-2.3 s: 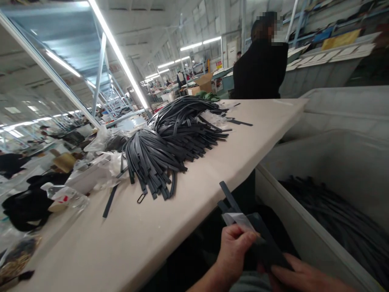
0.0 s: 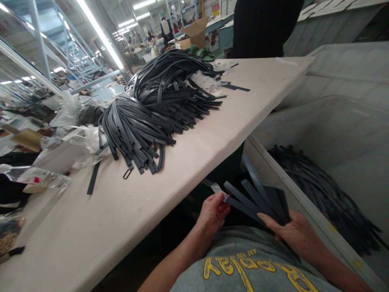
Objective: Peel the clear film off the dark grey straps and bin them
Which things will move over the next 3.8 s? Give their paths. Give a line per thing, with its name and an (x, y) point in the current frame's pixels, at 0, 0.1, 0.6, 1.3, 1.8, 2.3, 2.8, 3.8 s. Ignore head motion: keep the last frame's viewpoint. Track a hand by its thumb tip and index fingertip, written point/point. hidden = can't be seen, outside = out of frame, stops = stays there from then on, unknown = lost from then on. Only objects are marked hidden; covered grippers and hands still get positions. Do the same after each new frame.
bunch of dark grey straps: (274, 211) (272, 211) (290, 188) (245, 197) (252, 208) (250, 200) (254, 200) (307, 212)
clear film sleeve: (218, 191) (217, 190) (216, 192) (218, 195) (220, 193) (223, 193) (223, 190) (237, 203)
dark grey strap: (243, 208) (242, 208) (255, 213) (236, 205) (238, 209) (240, 205) (242, 203) (256, 216)
left hand: (222, 190)/(223, 195) (224, 191)/(224, 196) (226, 192)/(226, 198) (234, 199)/(234, 203) (227, 194)/(229, 198) (230, 193)/(231, 197) (229, 190)/(229, 194) (226, 192)/(229, 195)
right hand: (259, 213)/(269, 223) (257, 212)/(264, 220) (267, 190)/(267, 194) (245, 208)/(251, 219) (250, 213)/(259, 226) (248, 208)/(255, 219) (249, 208)/(256, 219) (277, 230)/(269, 223)

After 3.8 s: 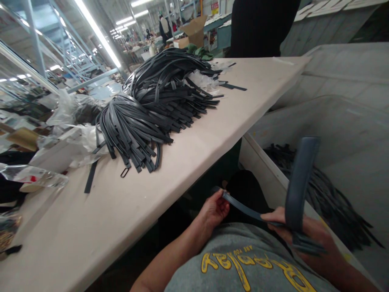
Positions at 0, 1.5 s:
bunch of dark grey straps: (296, 207) (316, 164)
clear film sleeve: (232, 200) (265, 193)
dark grey strap: (249, 212) (290, 192)
left hand: (221, 190)/(224, 193) (267, 208)/(270, 204)
right hand: (268, 225)/(261, 218) (293, 168)/(276, 170)

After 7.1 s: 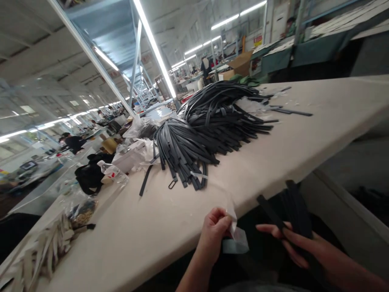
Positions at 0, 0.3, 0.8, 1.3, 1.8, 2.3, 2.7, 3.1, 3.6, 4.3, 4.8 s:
bunch of dark grey straps: (302, 227) (277, 202) (308, 174) (303, 160) (334, 195) outside (364, 238) (346, 226) outside outside outside
clear film sleeve: (237, 237) (266, 250) (274, 217) (266, 204) (273, 219) (283, 224) (325, 268) (294, 246) (275, 227) (264, 228) (265, 229)
dark grey strap: (274, 216) (252, 199) (279, 170) (277, 152) (298, 187) (333, 243) (319, 221) (309, 216) (319, 267) (321, 271) (314, 267)
left hand: (232, 216)/(227, 219) (267, 243)/(258, 239) (274, 247)/(277, 247) (260, 248)/(264, 255) (243, 203)/(242, 208) (283, 213)/(285, 219) (342, 279)/(339, 282) (310, 254)/(305, 259) (275, 221)/(280, 230) (275, 228)/(279, 234) (277, 234)/(284, 239)
right hand: (275, 225)/(263, 233) (257, 212)/(252, 218) (282, 182)/(276, 187) (275, 162)/(272, 165) (300, 196)/(292, 202) (343, 265)/(329, 269) (326, 241)/(318, 249) (317, 231)/(307, 239) outside (347, 285)/outside (341, 282)/outside

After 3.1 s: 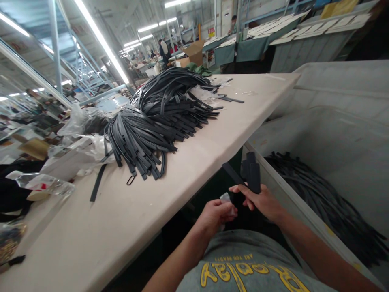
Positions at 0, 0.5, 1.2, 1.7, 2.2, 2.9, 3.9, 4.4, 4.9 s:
bunch of dark grey straps: (253, 177) (261, 222) (270, 213) (262, 215) (251, 209) (258, 205) (266, 219) (316, 211) outside
clear film sleeve: (227, 200) (217, 191) (212, 194) (213, 195) (218, 195) (218, 195) (232, 200) (271, 224) (265, 203)
dark grey strap: (235, 177) (240, 209) (242, 211) (239, 210) (239, 207) (240, 205) (246, 210) (280, 232) (270, 228)
left hand: (234, 203)/(233, 207) (217, 187)/(220, 192) (218, 192)/(221, 196) (220, 196)/(224, 198) (226, 197)/(229, 200) (221, 193)/(224, 195) (229, 196)/(235, 198) (236, 184)/(244, 187) (269, 195)/(272, 196)
right hand: (238, 185)/(234, 193) (249, 223)/(259, 241) (252, 214)/(261, 230) (250, 214)/(260, 227) (247, 209)/(254, 220) (247, 206)/(256, 219) (255, 207)/(244, 199) unknown

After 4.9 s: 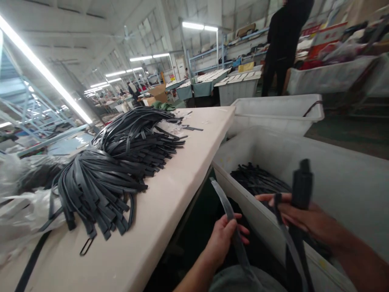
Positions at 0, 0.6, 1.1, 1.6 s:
bunch of dark grey straps: (301, 199) (260, 168) (251, 193) (286, 185)
clear film sleeve: (234, 227) (237, 216) (243, 227) (252, 216)
dark grey strap: (243, 255) (249, 213) (243, 227) (255, 206)
left hand: (235, 217)/(239, 216) (238, 231)/(243, 229) (238, 208)/(244, 220) (251, 224)/(258, 236)
right hand: (268, 197)/(256, 196) (239, 178)/(233, 181) (242, 191)/(240, 195) (257, 188)/(254, 191)

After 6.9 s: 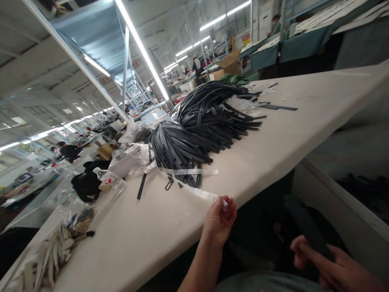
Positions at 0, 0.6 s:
bunch of dark grey straps: (311, 234) (254, 242)
right hand: (298, 236)/(293, 253) (244, 248)/(251, 260)

